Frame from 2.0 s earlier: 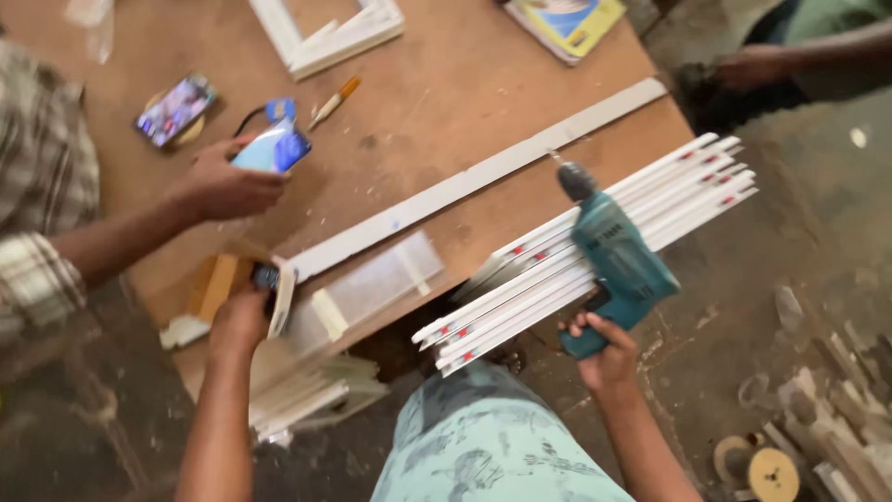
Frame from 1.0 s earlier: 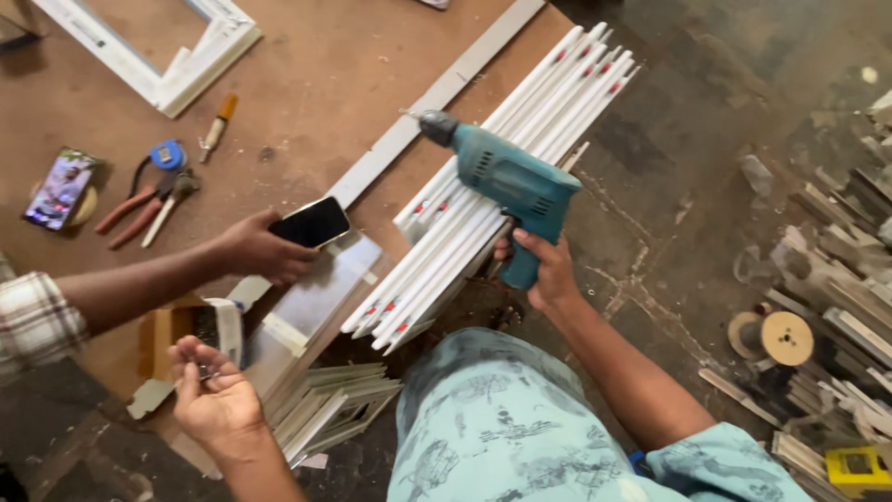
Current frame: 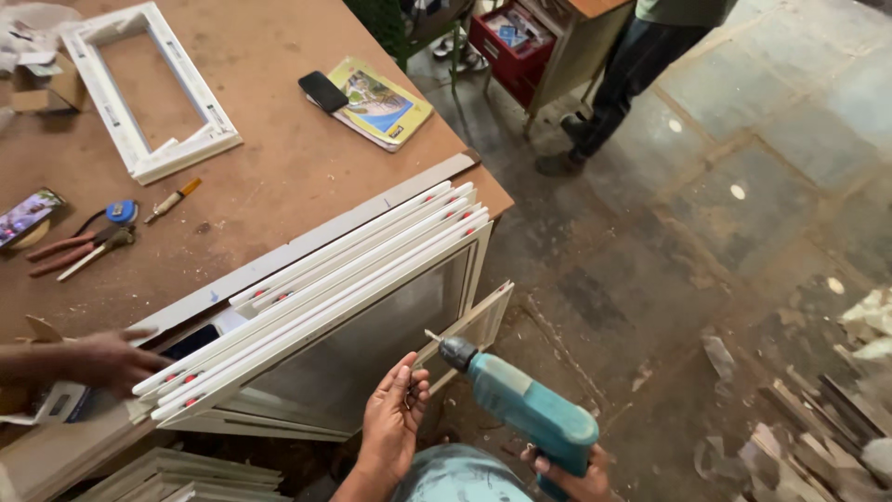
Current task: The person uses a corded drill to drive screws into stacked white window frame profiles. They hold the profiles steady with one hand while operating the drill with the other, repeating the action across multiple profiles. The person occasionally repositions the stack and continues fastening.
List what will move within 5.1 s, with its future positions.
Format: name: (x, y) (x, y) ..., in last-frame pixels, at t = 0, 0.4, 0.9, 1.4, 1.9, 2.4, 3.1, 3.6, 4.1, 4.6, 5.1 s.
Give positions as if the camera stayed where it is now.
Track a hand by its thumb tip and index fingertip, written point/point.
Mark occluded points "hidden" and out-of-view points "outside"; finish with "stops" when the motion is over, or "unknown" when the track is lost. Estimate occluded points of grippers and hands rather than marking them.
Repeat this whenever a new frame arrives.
teal corded drill: (530, 407) (493, 425) (477, 443) (499, 459) (538, 470) (553, 461) (548, 465) (609, 462) (605, 347) (615, 285) (614, 297)
left hand: (400, 370)/(412, 360) (391, 371)/(396, 363) (365, 378)/(368, 381) (392, 384)/(396, 396) (455, 368)/(457, 379) (480, 345)/(485, 358) (476, 349)/(477, 375) (362, 268)/(355, 280) (340, 272)/(336, 285) unknown
right hand: (539, 462)/(543, 432) (513, 459)/(519, 420) (496, 474)/(499, 432) (523, 483)/(531, 443) (549, 485)/(563, 447) (549, 478)/(566, 442) (546, 479)/(572, 444) outside/(633, 476) (603, 376)/(624, 350) (625, 317)/(638, 292) (622, 330)/(640, 299)

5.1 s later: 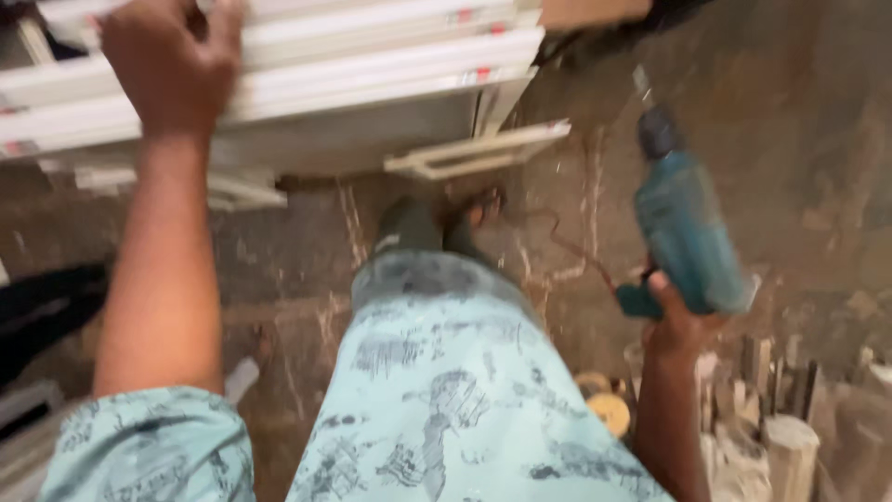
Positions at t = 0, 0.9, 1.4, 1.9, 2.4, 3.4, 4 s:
teal corded drill: (686, 230) (660, 240) (663, 328) (856, 375) (815, 156) (780, 82) (790, 83)
right hand: (655, 276)/(716, 252) (624, 282)/(694, 250) (614, 374)/(701, 356) (792, 475)/outside (772, 281)/outside (722, 204)/outside (732, 210)/outside

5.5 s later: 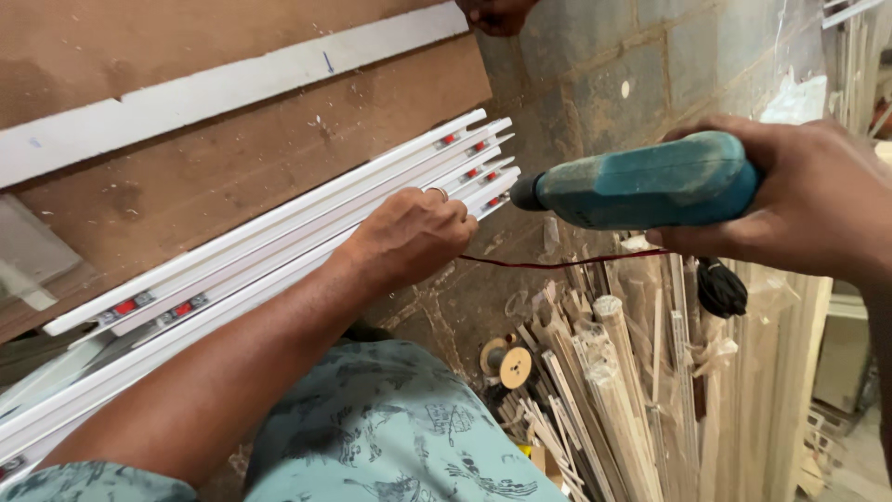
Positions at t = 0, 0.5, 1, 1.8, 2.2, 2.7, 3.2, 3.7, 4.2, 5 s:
teal corded drill: (641, 185) (629, 168) (629, 164) (632, 167) (625, 166) (640, 169) (626, 163) stops
left hand: (447, 229)/(448, 231) (454, 227)/(452, 205) (468, 121)/(447, 124) outside (362, 1)/outside (344, 12)/outside outside (369, 15)/(387, 15) (377, 28)/(386, 30) (394, 20)/(403, 38)
right hand: (666, 247)/(676, 156) (634, 224)/(659, 144) (644, 219)/(668, 127) (640, 220)/(671, 141) (639, 219)/(669, 120) (649, 220)/(670, 141) (634, 219)/(655, 142) (628, 210)/(656, 136) (637, 225)/(648, 144) (637, 215)/(644, 131)

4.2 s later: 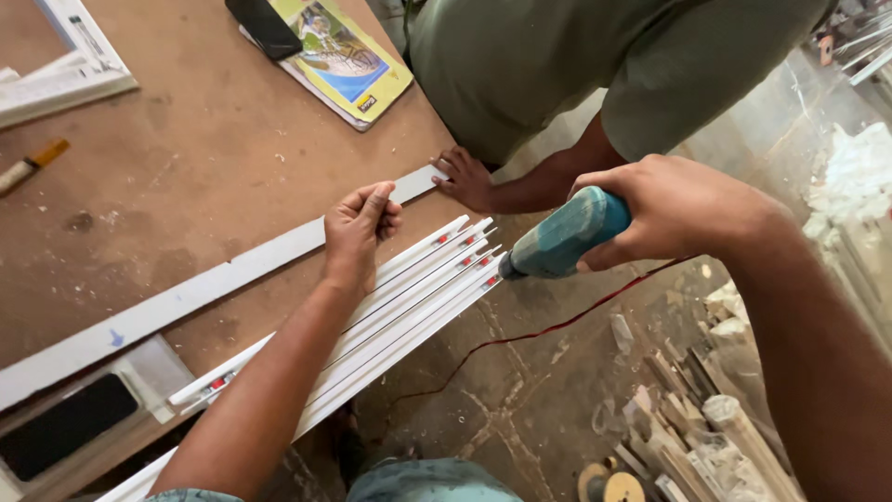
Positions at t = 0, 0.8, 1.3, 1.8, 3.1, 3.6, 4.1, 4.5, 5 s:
teal corded drill: (564, 234) (560, 231) (577, 231) (597, 240) (593, 257) (592, 264) (587, 242) (586, 238) (655, 234)
left hand: (384, 188)/(392, 188) (393, 181)/(403, 190) (387, 187)/(399, 195) (389, 192)/(401, 198) (387, 197)/(399, 203) (387, 198)/(395, 200) (383, 197)/(389, 189) (421, 212)/(422, 211) (424, 215)/(427, 202)
right hand: (579, 272)/(573, 214) (576, 265)/(567, 206) (599, 274)/(590, 214) (620, 284)/(607, 217) (618, 297)/(586, 236) (624, 297)/(591, 234) (622, 280)/(586, 223) (628, 272)/(575, 214) (679, 280)/(713, 226)

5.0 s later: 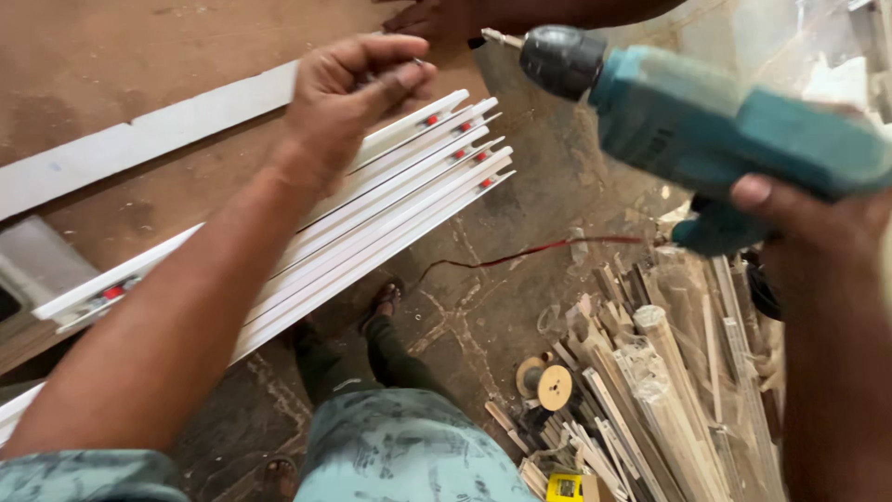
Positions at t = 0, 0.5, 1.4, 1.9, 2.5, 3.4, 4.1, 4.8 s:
teal corded drill: (718, 132) (637, 214) (701, 230) (695, 217) (670, 200) (664, 171) (643, 166) (619, 177)
left hand: (409, 71)/(415, 52) (434, 95)/(446, 92) (427, 88)/(433, 115) (395, 94)/(397, 141) (390, 95)/(396, 142) (392, 95)/(395, 146) (388, 88)/(390, 116) (371, 57)/(397, 65)
right hand: (738, 196)/(796, 130) (665, 259)/(685, 202) (709, 277)/(733, 212) (707, 250)/(719, 175) (687, 240)/(691, 158) (665, 226)/(662, 138) (646, 224)/(633, 146) (641, 224)/(602, 130)

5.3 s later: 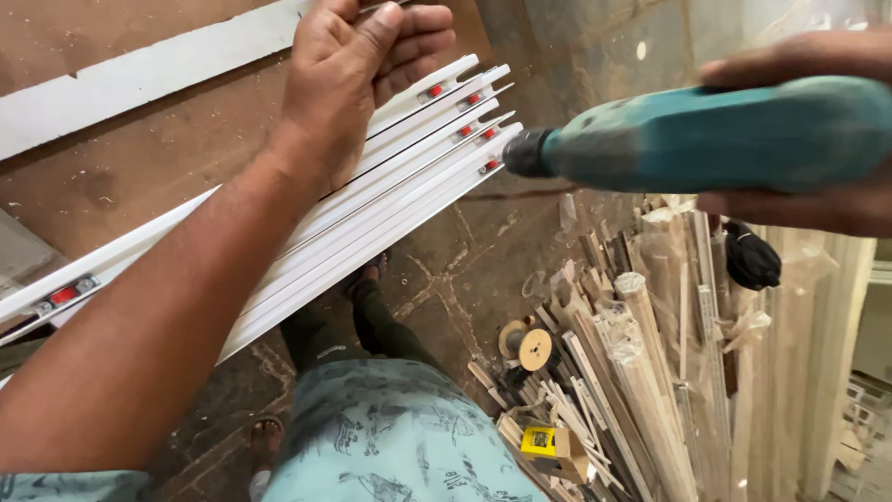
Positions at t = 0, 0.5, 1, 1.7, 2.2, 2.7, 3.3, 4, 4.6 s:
teal corded drill: (704, 139) (638, 206) (593, 196) (616, 195) (742, 211) (733, 189) (722, 136) (707, 132) (712, 86)
handful of small dark screws: hidden hidden hidden (377, 65) (375, 55) (360, 73) (370, 81) stops
left hand: (385, 6)/(409, 9) (396, 0)/outside outside outside (430, 76)/(411, 30) (436, 90)/(376, 71) (445, 102)/(379, 91) stops
right hand: (710, 194)/(706, 92) (673, 266)/(710, 206) (608, 247)/(641, 191) (657, 253)/(670, 205) (769, 257)/(809, 206) (744, 234)/(777, 167) (729, 176)/(753, 92) (718, 181)/(732, 94) (700, 144)/(706, 49)

